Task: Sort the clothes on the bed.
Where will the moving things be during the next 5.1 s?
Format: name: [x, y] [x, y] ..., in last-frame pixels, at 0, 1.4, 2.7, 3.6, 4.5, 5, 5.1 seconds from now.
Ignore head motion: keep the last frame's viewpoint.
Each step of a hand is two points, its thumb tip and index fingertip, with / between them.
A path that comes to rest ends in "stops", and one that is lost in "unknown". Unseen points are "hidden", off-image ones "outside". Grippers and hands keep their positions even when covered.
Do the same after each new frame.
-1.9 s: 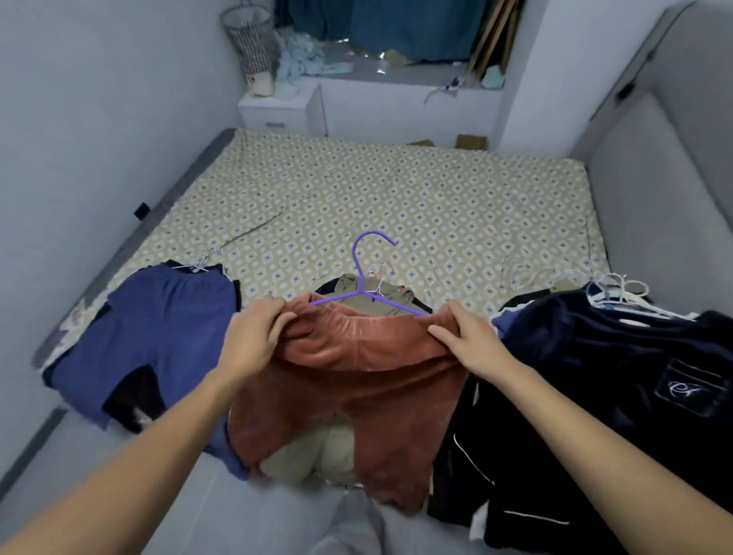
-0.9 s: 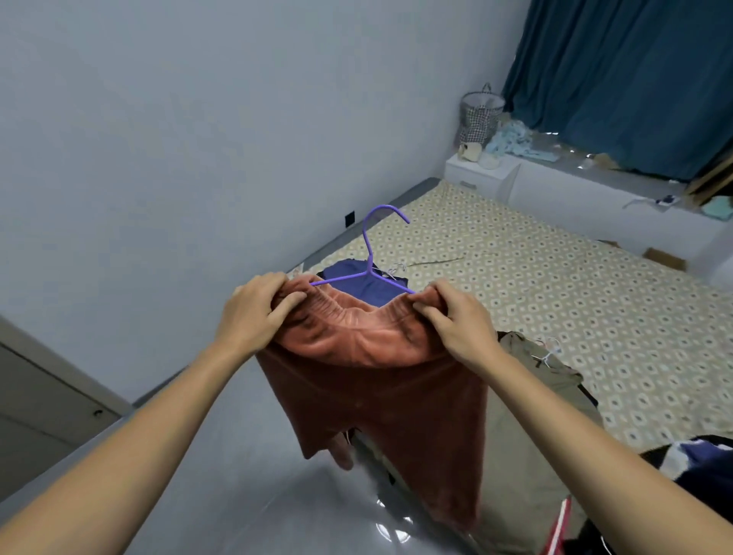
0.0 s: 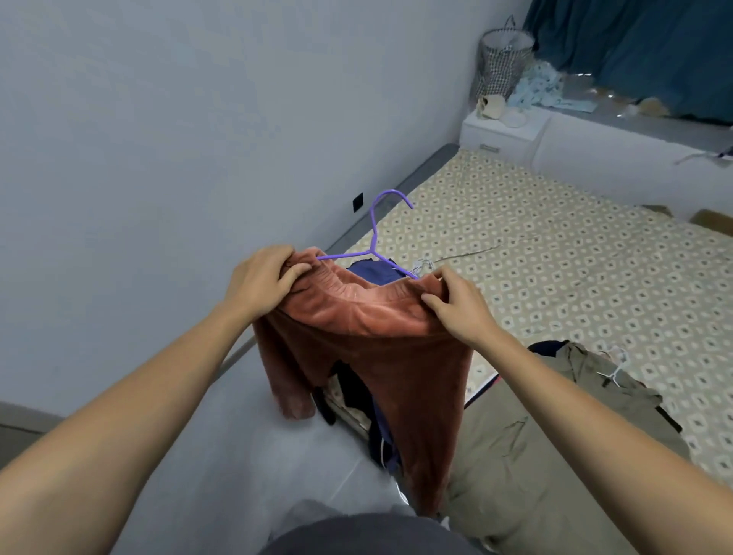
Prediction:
rust-pink velvet pants on purple hanger: [366, 341] [392, 331] [387, 322] stops
olive zip jacket on white hanger: [550, 458] [550, 458] [539, 467] [592, 483] outside outside outside
left hand: [307, 262]/[283, 273] [405, 250]/[404, 246] [574, 374]/[561, 365] [668, 394]/[620, 389] outside unknown
right hand: [424, 299]/[429, 287] [455, 288]/[467, 280] [634, 412]/[643, 406] outside unknown

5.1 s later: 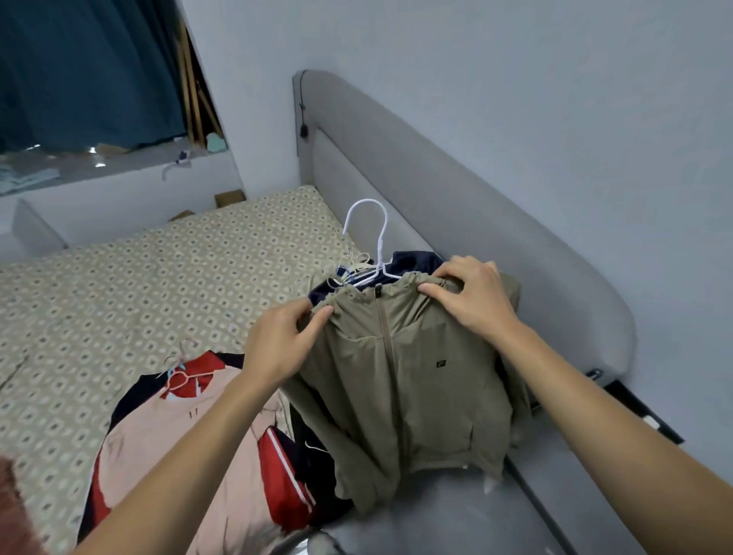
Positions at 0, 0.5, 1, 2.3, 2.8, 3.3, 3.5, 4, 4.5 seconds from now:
olive zip jacket on white hanger: [399, 383] [389, 338] [382, 355] [399, 345] stops
pink cartoon T-shirt on pink hanger: [183, 458] [183, 458] [183, 458] [210, 464] [230, 481] [204, 466] [184, 454] [203, 492] [255, 539]
left hand: [327, 306]/[298, 331] [328, 242]/[317, 253] [334, 271]/[325, 269] [134, 395]/[125, 393] [148, 408]/[144, 407] [109, 388]/[100, 408] [82, 385]/[74, 405] [63, 456]/[48, 487] [112, 542]/outside
right hand: [420, 285]/[432, 287] [398, 221]/[409, 225] [382, 247]/[387, 244] [203, 368]/[209, 358] [217, 379]/[217, 379] [193, 359]/[193, 361] [181, 350]/[181, 350] [224, 392]/[234, 392] [286, 487]/[292, 493]

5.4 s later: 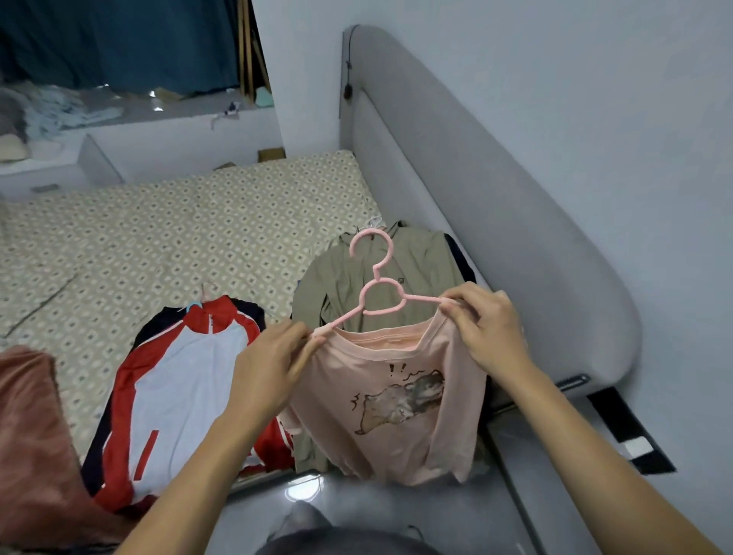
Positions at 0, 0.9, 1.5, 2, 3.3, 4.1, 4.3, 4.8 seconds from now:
pink cartoon T-shirt on pink hanger: [395, 400] [390, 320] [400, 313] stops
red and white jacket on blue hanger: [189, 400] [189, 400] [189, 400] [189, 400] [160, 361] [57, 379] outside outside
left hand: [320, 337]/[306, 353] [338, 251]/[333, 247] [291, 252]/[279, 251] [179, 322]/[166, 321] [125, 289]/[127, 300] [3, 247]/[12, 264] outside outside
right hand: [444, 303]/[441, 305] [402, 224]/[405, 226] [316, 250]/[314, 242] [226, 312]/[231, 299] [188, 303]/[193, 302] [138, 303]/[147, 292] [118, 283]/[111, 266] outside

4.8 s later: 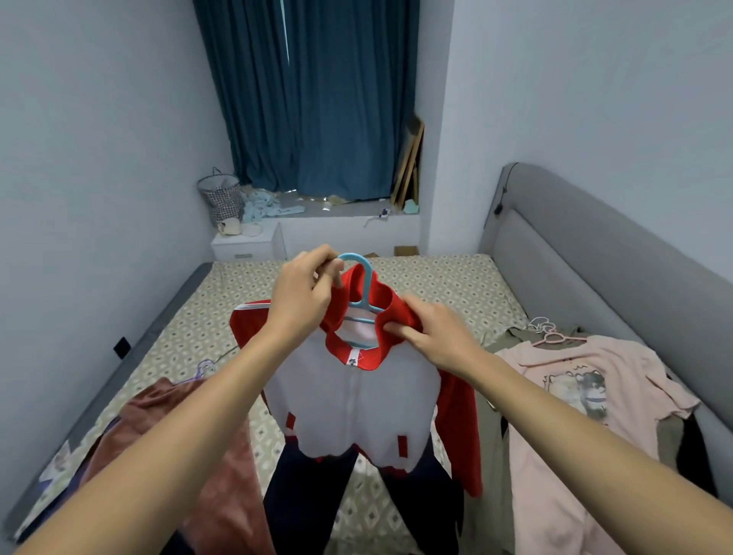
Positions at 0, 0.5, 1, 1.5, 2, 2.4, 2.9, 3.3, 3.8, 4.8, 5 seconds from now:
red and white jacket on blue hanger: [355, 400] [363, 450] [473, 485] [620, 506] [596, 475] [591, 448] [561, 455] [564, 455] [566, 427] stops
navy pants on pink hanger: [315, 486] [315, 486] [315, 486] [315, 486] [315, 486] [315, 486] [315, 486] [315, 486] [315, 486] [362, 416] [361, 400]
left hand: [335, 263]/[336, 276] [317, 325]/[314, 329] [419, 368]/[404, 378] [565, 391]/[549, 398] [559, 368]/[543, 377] [544, 334]/[543, 339] [526, 344]/[522, 341] [518, 336]/[503, 336] [411, 356]/[399, 350] [329, 374]/[323, 379] [326, 363]/[322, 369]
right hand: [387, 324]/[400, 318] [413, 339]/[425, 348] [579, 422]/[579, 419] outside [676, 373]/[690, 377] [639, 324]/[649, 326] [604, 334]/[605, 333] [576, 317]/[570, 318] [457, 344]/[453, 341] [386, 371]/[394, 370] [386, 358]/[394, 358]

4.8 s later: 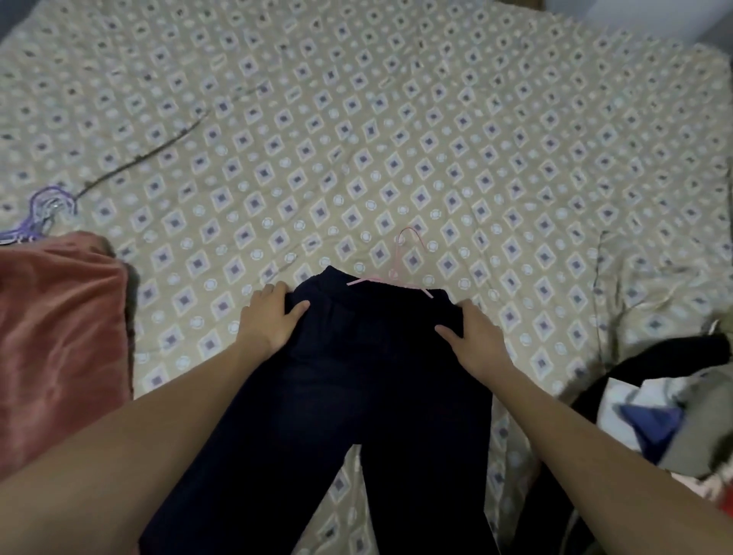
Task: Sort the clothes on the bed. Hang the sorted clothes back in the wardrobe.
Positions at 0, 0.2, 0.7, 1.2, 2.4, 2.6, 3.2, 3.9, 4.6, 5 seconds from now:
navy pants on pink hanger: [361, 395] [364, 402] outside hidden hidden hidden outside outside stops
left hand: [305, 300]/[292, 305] [295, 301]/[283, 311] outside unknown
right hand: [436, 324]/[451, 321] [450, 324]/[469, 324] outside unknown

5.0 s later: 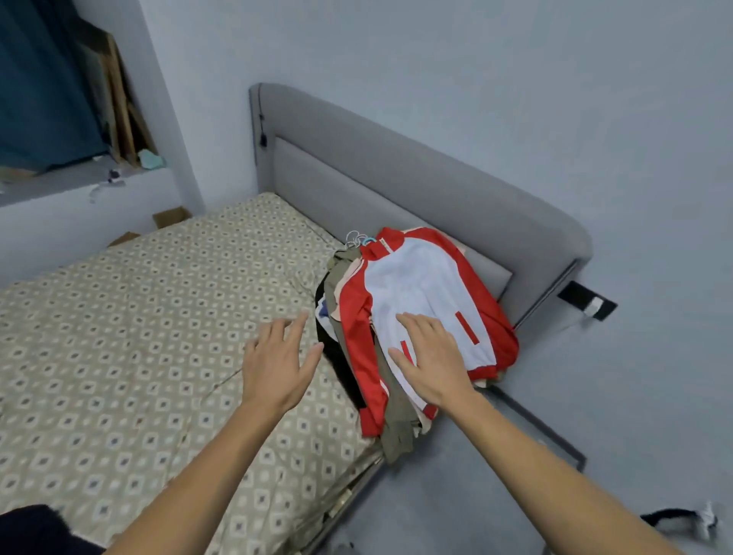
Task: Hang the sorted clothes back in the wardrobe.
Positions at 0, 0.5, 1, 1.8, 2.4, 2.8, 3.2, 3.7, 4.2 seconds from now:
red and white jacket on blue hanger: [421, 309] [421, 309] [421, 309] [421, 309] [416, 305] [419, 288] [438, 271] [522, 264] [666, 386]
left hand: [319, 343]/[304, 317] [373, 256]/[357, 251] [374, 240]/[359, 242] [376, 270]/[361, 270] [378, 273]/[363, 272] [380, 250]/[364, 251] [392, 224]/[397, 228] [507, 188]/[488, 197] outside/[684, 264]
right hand: [392, 346]/[399, 319] [431, 260]/[432, 250] [418, 227]/[418, 222] [410, 244]/[409, 237] [407, 237]/[409, 238] [419, 224]/[416, 228] [460, 208]/[467, 213] [599, 215]/[601, 194] outside

